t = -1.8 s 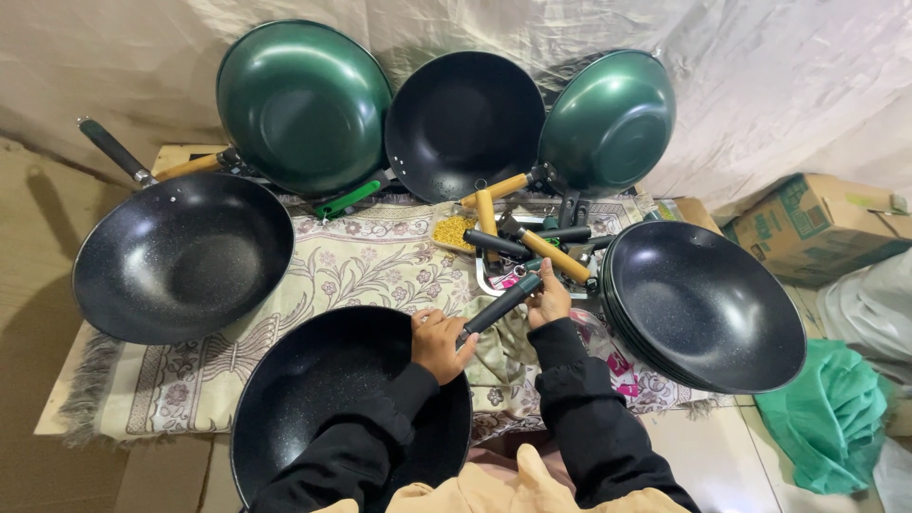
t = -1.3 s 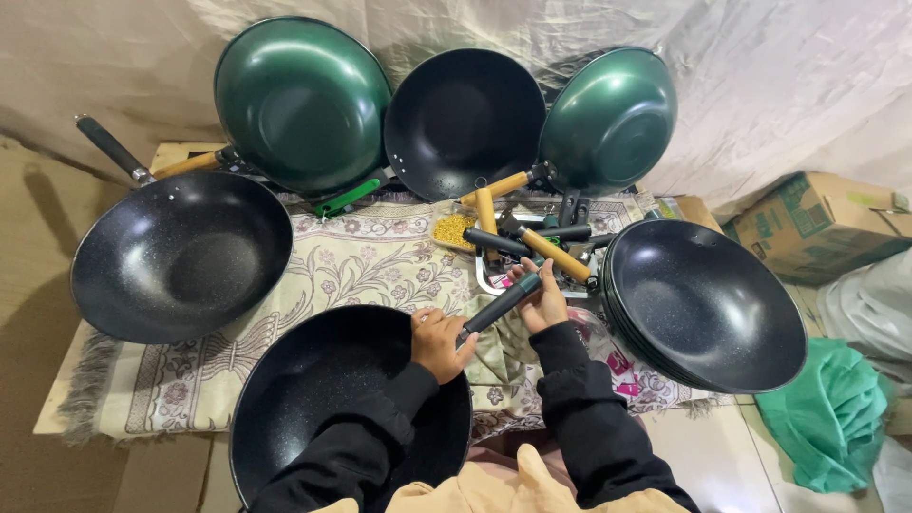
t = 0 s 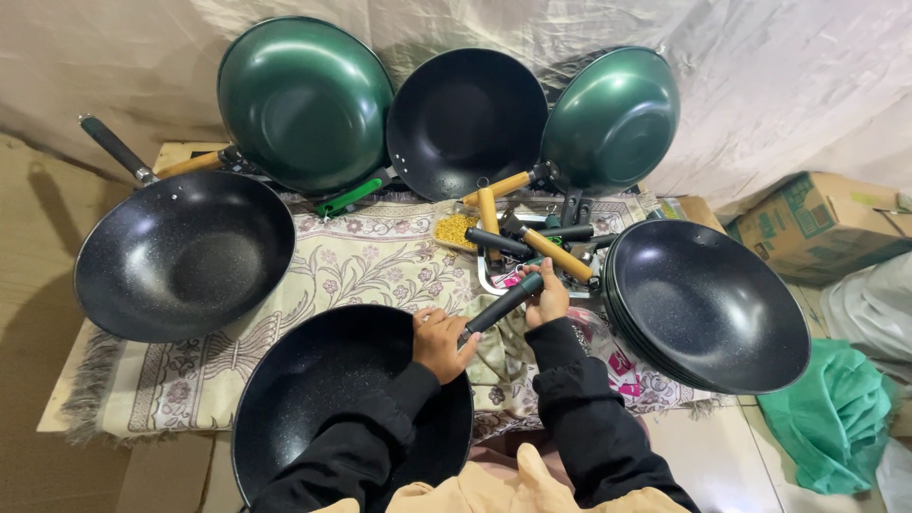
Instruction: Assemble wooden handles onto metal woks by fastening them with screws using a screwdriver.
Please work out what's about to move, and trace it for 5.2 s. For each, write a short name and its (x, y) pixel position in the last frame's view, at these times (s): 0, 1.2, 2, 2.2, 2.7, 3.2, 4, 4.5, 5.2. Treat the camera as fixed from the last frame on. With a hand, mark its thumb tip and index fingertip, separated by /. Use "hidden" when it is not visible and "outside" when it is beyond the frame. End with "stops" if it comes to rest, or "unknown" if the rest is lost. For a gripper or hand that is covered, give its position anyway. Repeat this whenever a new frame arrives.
black wok with black and green handle: (352, 418) (352, 416) (352, 417) (351, 416) (350, 417) (350, 417) (352, 412) (353, 367) (353, 371)
metal ring-headed handle screw: (544, 276) (545, 276) (545, 278) (545, 278) (545, 279) (545, 279) (547, 279) (571, 283) hidden
left hand: (478, 334)/(468, 325) (479, 334)/(469, 325) (479, 335)/(469, 326) (480, 335)/(468, 326) (479, 335)/(469, 326) (479, 336)/(469, 327) (471, 348)/(471, 325) (473, 329)/(480, 306) (442, 246)/(448, 245)
right hand: (549, 256)/(532, 267) (548, 260)/(527, 266) (546, 259)/(527, 267) (546, 260)/(527, 268) (545, 260)/(527, 268) (545, 260)/(528, 269) (533, 273)/(521, 273) (530, 282)/(533, 290) (477, 244)/(474, 237)

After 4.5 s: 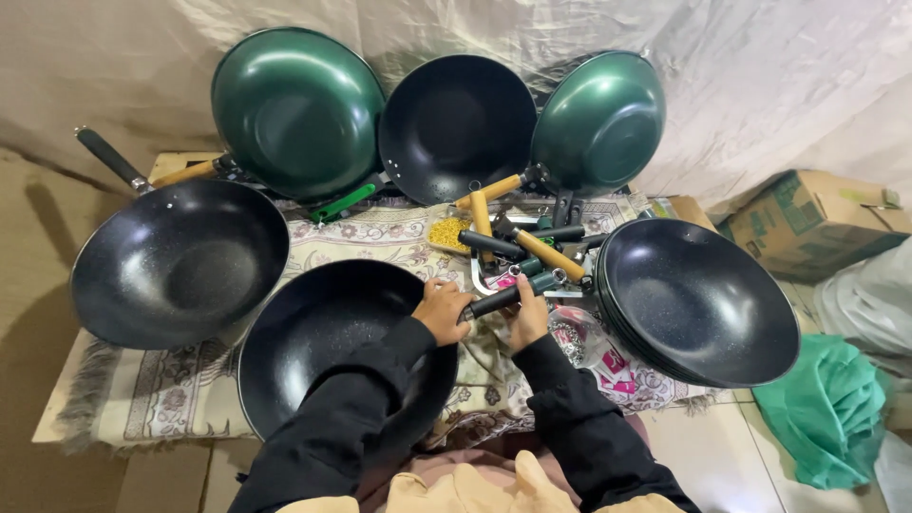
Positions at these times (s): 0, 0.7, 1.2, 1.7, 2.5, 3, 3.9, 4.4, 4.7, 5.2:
thin tag string: hidden hidden hidden hidden (464, 246) (491, 291) (465, 282) hidden hidden hidden
left hand: (465, 323)/(472, 301) (433, 242)/(439, 241) (437, 248)/(440, 246) (439, 253)/(438, 246) (468, 259)/(470, 249) (479, 296)/(487, 300) (454, 290)/(455, 286) (435, 252)/(438, 248) (436, 259)/(434, 257) (433, 257)/(434, 255)
right hand: (520, 275)/(524, 284) (467, 238)/(463, 232) (457, 233)/(454, 233) (455, 226)/(456, 226) (463, 241)/(465, 236) (505, 273)/(501, 272) (475, 288)/(472, 279) (445, 248)/(444, 249) stops

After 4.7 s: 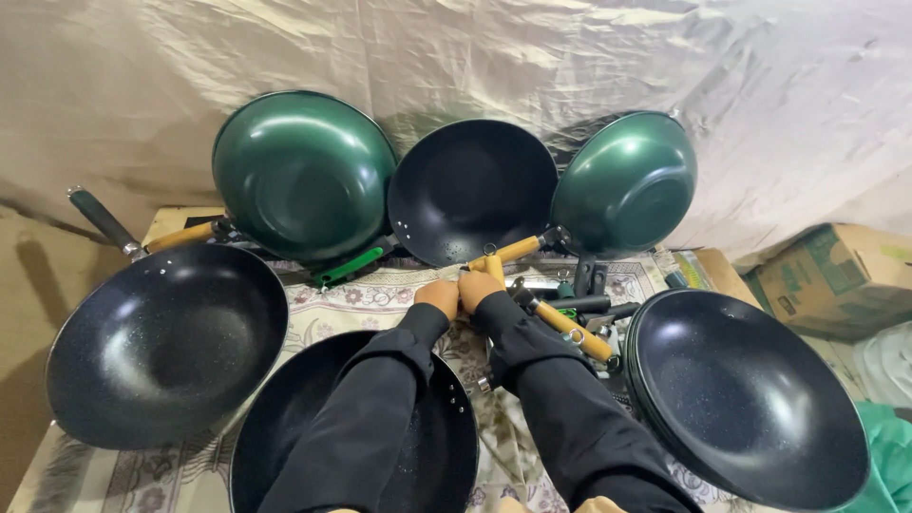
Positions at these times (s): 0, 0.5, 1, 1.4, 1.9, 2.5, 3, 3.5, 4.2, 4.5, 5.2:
thin tag string: hidden hidden (465, 276) (473, 291) (519, 317) (576, 358) (558, 373) (552, 367) (543, 359) (540, 356) (540, 376)
left hand: (454, 299)/(452, 297) (453, 301)/(453, 298) (460, 285)/(461, 285) (467, 283)/(468, 281) (493, 313)/(493, 310) (552, 382)/(550, 376) (553, 388)/(551, 386) (535, 370)/(531, 360) (530, 383)/(526, 351) (531, 370)/(538, 353) (522, 379)/(526, 359)
right hand: (461, 288)/(464, 288) (463, 293)/(463, 295) (472, 293)/(465, 277) (481, 299)/(479, 293) (543, 327)/(540, 325) (594, 339)/(596, 333) (563, 361)/(565, 357) (548, 360)/(544, 356) (535, 350)/(536, 353) (549, 359)/(556, 362) (557, 406)/(557, 383)

